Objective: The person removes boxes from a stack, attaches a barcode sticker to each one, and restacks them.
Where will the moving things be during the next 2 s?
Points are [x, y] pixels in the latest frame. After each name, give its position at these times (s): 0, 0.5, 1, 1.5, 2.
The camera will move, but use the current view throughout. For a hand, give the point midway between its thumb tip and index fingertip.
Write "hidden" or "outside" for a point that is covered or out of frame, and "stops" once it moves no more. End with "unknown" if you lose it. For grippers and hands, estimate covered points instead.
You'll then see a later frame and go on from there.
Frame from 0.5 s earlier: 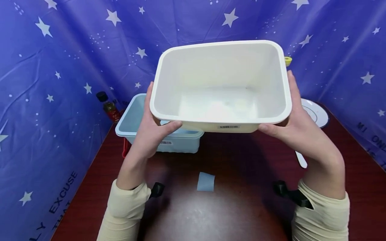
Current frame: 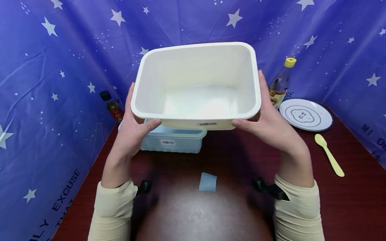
white plastic box: [197, 88] [171, 90] [157, 95] [167, 103] [173, 108]
left hand: [149, 98] [128, 100] [116, 103] [132, 107] [144, 115]
right hand: [247, 94] [220, 97] [206, 102] [208, 105] [209, 109]

